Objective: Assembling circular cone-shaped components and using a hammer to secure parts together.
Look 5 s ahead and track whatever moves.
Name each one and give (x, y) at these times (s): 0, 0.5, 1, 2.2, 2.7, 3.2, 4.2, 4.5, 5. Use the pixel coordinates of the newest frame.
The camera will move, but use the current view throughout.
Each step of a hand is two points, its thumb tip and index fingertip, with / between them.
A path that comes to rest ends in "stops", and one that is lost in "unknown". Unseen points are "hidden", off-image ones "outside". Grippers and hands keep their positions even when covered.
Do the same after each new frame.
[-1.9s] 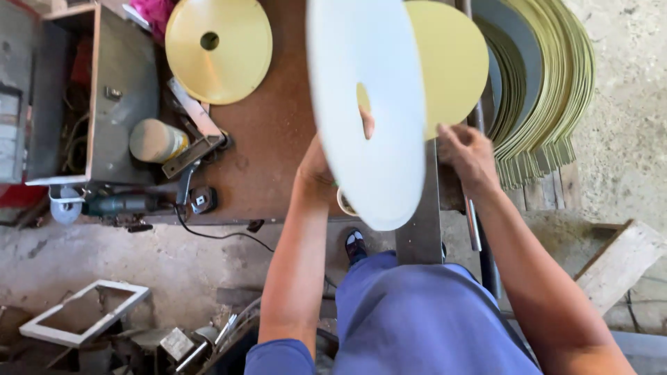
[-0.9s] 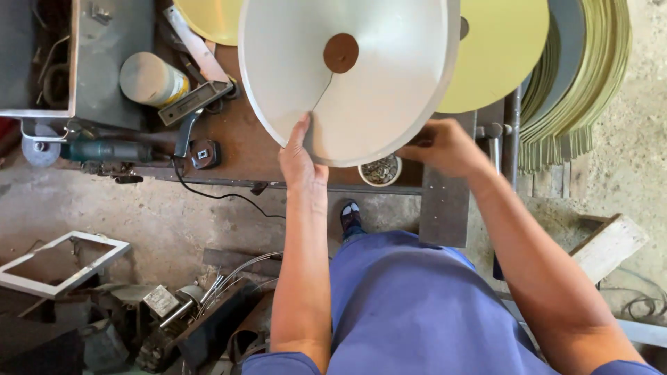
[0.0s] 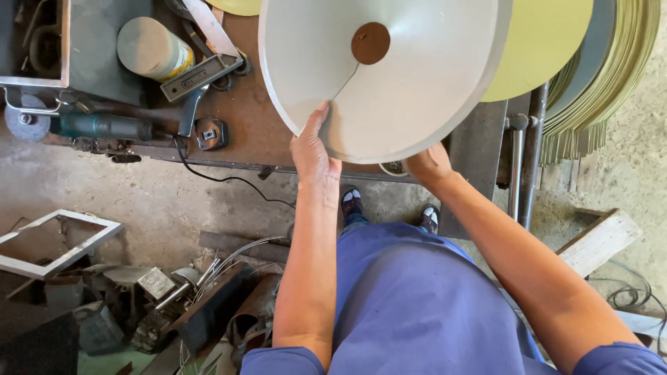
sheet-metal cone, yellow outside and grey inside: (377, 46) (372, 50) (371, 57) (387, 55) (466, 56) (464, 49) (538, 78) (525, 95) (483, 163)
left hand: (322, 107)/(320, 98) (325, 109)/(322, 103) (325, 115)/(323, 108) (336, 111)/(334, 104) (392, 98)/(382, 87) (394, 92)/(384, 81) (449, 95)/(446, 81) (443, 148)/(439, 126) (424, 217)/(421, 198)
right hand: (402, 136)/(395, 119) (388, 138)/(385, 124) (391, 141)/(383, 125) (444, 143)/(443, 136) (501, 171)/(503, 165) (480, 163)/(488, 158) (635, 123)/(624, 111) (573, 163)/(579, 146) (517, 229)/(517, 214)

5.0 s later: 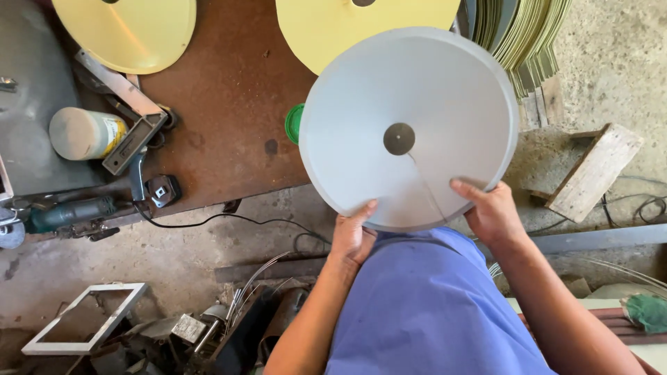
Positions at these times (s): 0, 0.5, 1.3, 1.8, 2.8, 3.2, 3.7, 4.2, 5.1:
sheet-metal cone, yellow outside and grey inside: (404, 132) (381, 128) (347, 124) (343, 131) (349, 108) (334, 113) (315, 131) (291, 120) (360, 139)
left hand: (374, 204)/(368, 187) (336, 185)/(329, 171) (356, 134)/(348, 141) (364, 134)/(361, 139) (386, 119)/(361, 116) (389, 183)/(389, 138) (353, 175)/(356, 141) (219, 164)/(204, 141) (364, 140)/(350, 136)
right hand: (459, 181)/(457, 165) (454, 140)/(451, 126) (409, 122)/(413, 95) (407, 129)/(413, 103) (429, 117)/(425, 104) (418, 110)/(409, 100) (424, 62)/(387, 72) (430, 91)/(419, 97) (447, 138)/(436, 130)

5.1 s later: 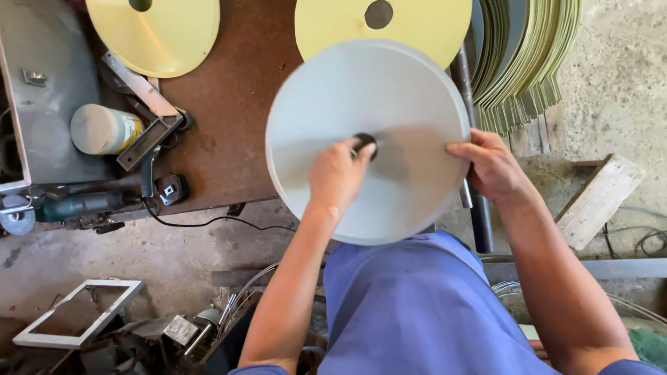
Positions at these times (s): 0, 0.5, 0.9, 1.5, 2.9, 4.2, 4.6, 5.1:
sheet-metal cone, yellow outside and grey inside: (367, 143) (400, 151) (394, 147) (378, 146) (373, 151) (371, 140) stops
hammer with steel handle: (464, 190) (464, 190) (464, 190) (464, 190) (464, 190) (418, 155) stops
left hand: (370, 143)/(356, 139) (420, 172)/(409, 173) (334, 149)/(323, 154) (317, 151)/(310, 164) (391, 176)/(393, 140) (383, 160)/(390, 130) stops
right hand: (452, 149)/(442, 140) (464, 166)/(465, 154) (450, 155)/(453, 138) (430, 148)/(439, 132) (454, 130)/(450, 129) (419, 164)/(424, 149) stops

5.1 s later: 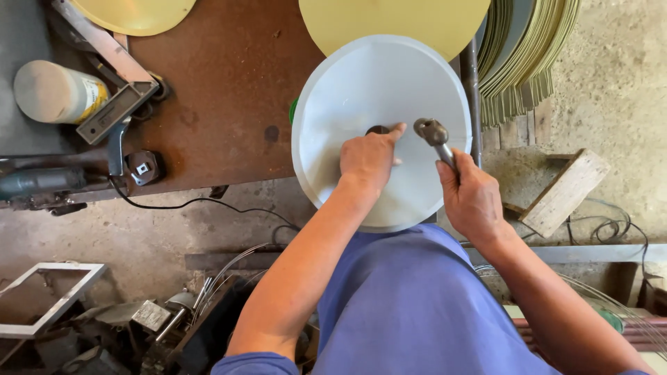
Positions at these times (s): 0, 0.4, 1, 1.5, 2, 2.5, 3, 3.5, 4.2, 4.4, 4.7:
sheet-metal cone, yellow outside and grey inside: (380, 133) (383, 131) (381, 138) (390, 150) (385, 146) (382, 149) (389, 147) (390, 142) (384, 148) stops
hammer with steel handle: (445, 154) (442, 157) (501, 144) (497, 139) (499, 137) (499, 137) (499, 137) (499, 137) (499, 137) (495, 137) (529, 127)
small dark metal rivet setter: hidden hidden hidden hidden hidden hidden hidden (429, 169) (416, 156) stops
left hand: (394, 156)/(403, 124) (394, 157)/(404, 125) (391, 162)/(402, 133) (402, 179)/(408, 143) (393, 179)/(395, 140) (391, 182)/(394, 141) (406, 178)/(410, 141) (407, 176)/(414, 135) (404, 178)/(408, 139) stops
right hand: (440, 165)/(447, 153) (437, 166)/(444, 157) (491, 153)/(495, 150) (483, 136)/(484, 123) (471, 173)/(471, 153) (437, 149)/(431, 140) (488, 161)/(492, 155) (428, 176)/(433, 169) (491, 131)/(492, 124) (482, 147)/(492, 126) (518, 147)/(522, 162)

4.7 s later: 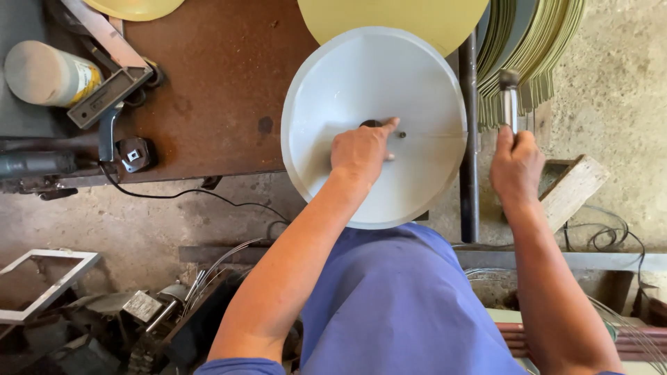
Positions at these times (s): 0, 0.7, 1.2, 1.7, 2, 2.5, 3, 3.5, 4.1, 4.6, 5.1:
sheet-metal cone, yellow outside and grey inside: (373, 127) (374, 133) (375, 132) (374, 133) (375, 131) (371, 135) (370, 135) (372, 137) (374, 142) (371, 132) (366, 150)
hammer with steel handle: (511, 111) (432, 162) (416, 107) (404, 112) (521, 132) (572, 167) (518, 219) (436, 163) (472, 138) (447, 125) (451, 127)
tiny metal rivet: hidden hidden hidden hidden (400, 137) (400, 137) (400, 137) (400, 137) (400, 137) (398, 133) (393, 124)
left hand: (388, 155)/(395, 120) (387, 158)/(395, 126) (385, 149)/(395, 120) (384, 149)/(394, 121) (386, 151)/(394, 120) (384, 157)/(389, 122) (386, 157)/(390, 124) (379, 155)/(392, 123) (396, 171)/(392, 126) (381, 146)/(393, 131) (330, 165)/(360, 184)
right hand: (500, 131)/(504, 146) (439, 173)/(451, 188) (403, 141)/(418, 133) (405, 134)/(416, 136) (466, 149)/(469, 151) (486, 168)/(486, 171) (460, 177)/(456, 160) (461, 180)/(462, 188) (452, 146)/(452, 153) (436, 140)/(439, 146) (444, 143)/(455, 142)

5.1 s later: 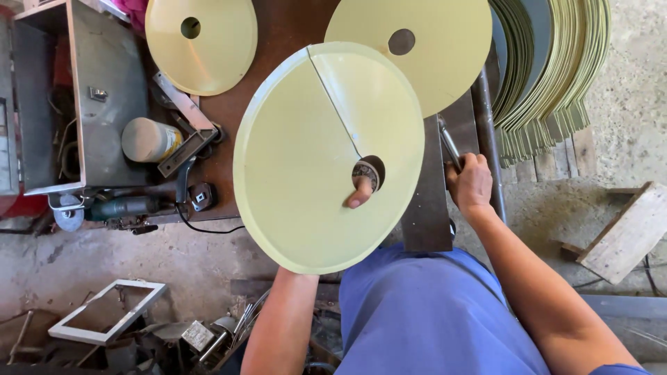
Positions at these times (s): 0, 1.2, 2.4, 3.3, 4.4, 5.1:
sheet-metal cone, yellow outside and grey inside: (329, 158) (381, 169) (398, 53) (396, 106) (409, 39) (413, 54)
flat yellow disc with centre hole: (403, 42) (403, 42) (403, 42) (396, 111) (408, 45) (398, 30)
tiny metal rivet: (356, 141) hidden (405, 78) (394, 136) (407, 64) (394, 63)
left hand: (304, 172)/(329, 184) (404, 207)/(404, 163) (364, 107)/(355, 136) (329, 144)/(335, 143) (345, 81)/(343, 89) (333, 90)/(304, 66)
right hand: (449, 164)/(460, 163) (464, 153)/(453, 145) (474, 76)/(468, 84) (472, 126)/(471, 127) (476, 63)/(485, 63) (495, 65)/(492, 64)

